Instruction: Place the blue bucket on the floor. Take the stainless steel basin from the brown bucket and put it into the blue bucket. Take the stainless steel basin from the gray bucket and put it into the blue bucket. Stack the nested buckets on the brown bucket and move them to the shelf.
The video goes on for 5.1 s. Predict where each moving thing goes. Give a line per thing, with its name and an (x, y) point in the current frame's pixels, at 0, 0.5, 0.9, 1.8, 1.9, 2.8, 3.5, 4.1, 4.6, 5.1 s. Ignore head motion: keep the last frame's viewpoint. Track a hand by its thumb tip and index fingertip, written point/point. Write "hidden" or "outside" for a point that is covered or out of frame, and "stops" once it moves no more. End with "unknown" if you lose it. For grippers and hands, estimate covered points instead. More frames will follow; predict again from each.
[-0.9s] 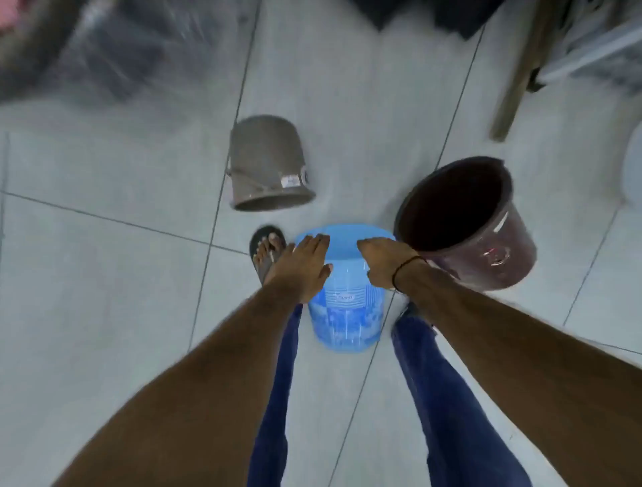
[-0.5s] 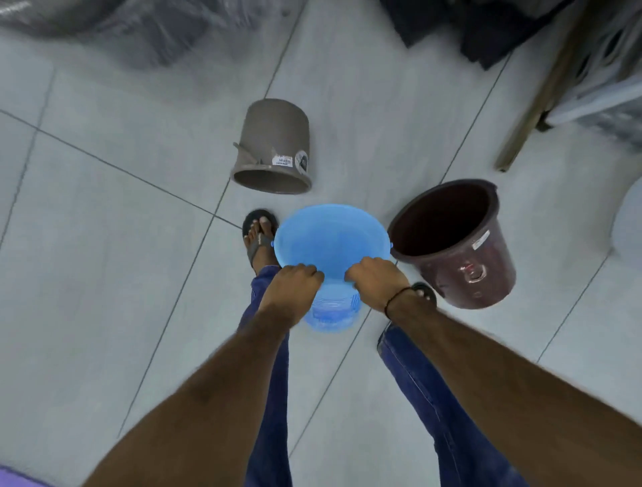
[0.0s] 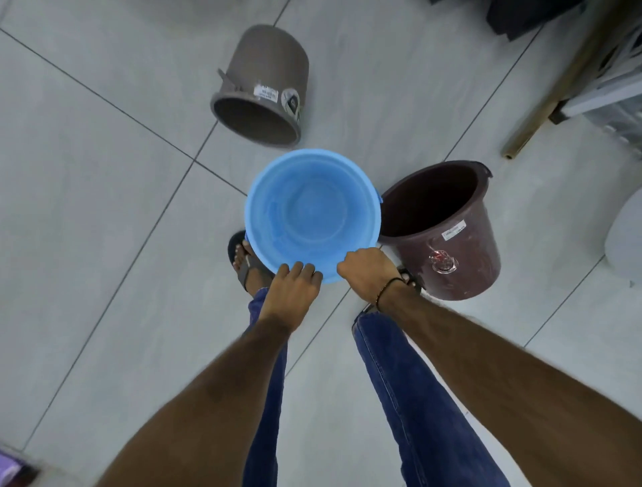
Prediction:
blue plastic bucket: (313, 216) (312, 224) (312, 224) (312, 224) (312, 224) (312, 224) (312, 224) (312, 224) (308, 232) (308, 203)
dark brown plastic bucket: (440, 229) (429, 238) (431, 237) (487, 192) (498, 194) (505, 192) stops
small gray plastic bucket: (262, 86) (262, 86) (262, 86) (262, 86) (262, 86) (354, 92) (399, 66) (317, 224) (308, 226) (309, 203)
left hand: (295, 298)/(305, 290) (396, 250)/(400, 234) (445, 254)/(444, 245) (477, 224)/(467, 223) (478, 201)/(474, 204) (353, 92)/(357, 102) (347, 10)/(380, 20) (269, 283)/(283, 274) (247, 228)/(242, 229) (229, 185)/(232, 185)
right hand: (361, 267)/(352, 271) (435, 210)/(423, 197) (479, 229)/(474, 232) (506, 260)/(503, 246) (506, 253)/(502, 243) (338, 104)/(337, 111) (410, 87)/(414, 107) (327, 280)/(322, 283) (357, 241)/(374, 237) (371, 239)/(379, 230)

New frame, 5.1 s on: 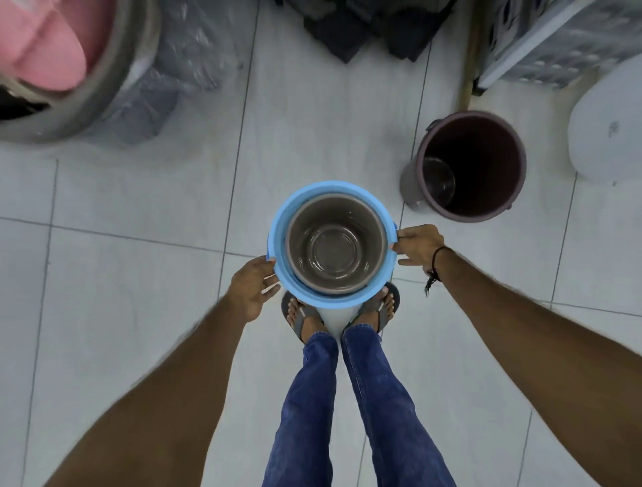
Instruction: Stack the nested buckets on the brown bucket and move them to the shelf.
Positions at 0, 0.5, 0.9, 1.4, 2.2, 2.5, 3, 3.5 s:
blue plastic bucket: (332, 244) (465, 126) (495, 164) (449, 188) (429, 81) hidden hidden outside
dark brown plastic bucket: (464, 168) (464, 168) (464, 168) (464, 168) (458, 79) hidden hidden outside
small gray plastic bucket: (335, 244) (510, 105) (539, 142) (484, 170) (490, 39) hidden hidden hidden
left hand: (280, 258)/(278, 257) (430, 99)/(417, 87) (500, 120)/(489, 114) (449, 150)/(433, 152) outside/(363, 41) unknown
right hand: (389, 248)/(391, 240) (610, 136)/(607, 124) (584, 180)/(581, 175) (530, 177)/(525, 192) (630, 9)/outside unknown

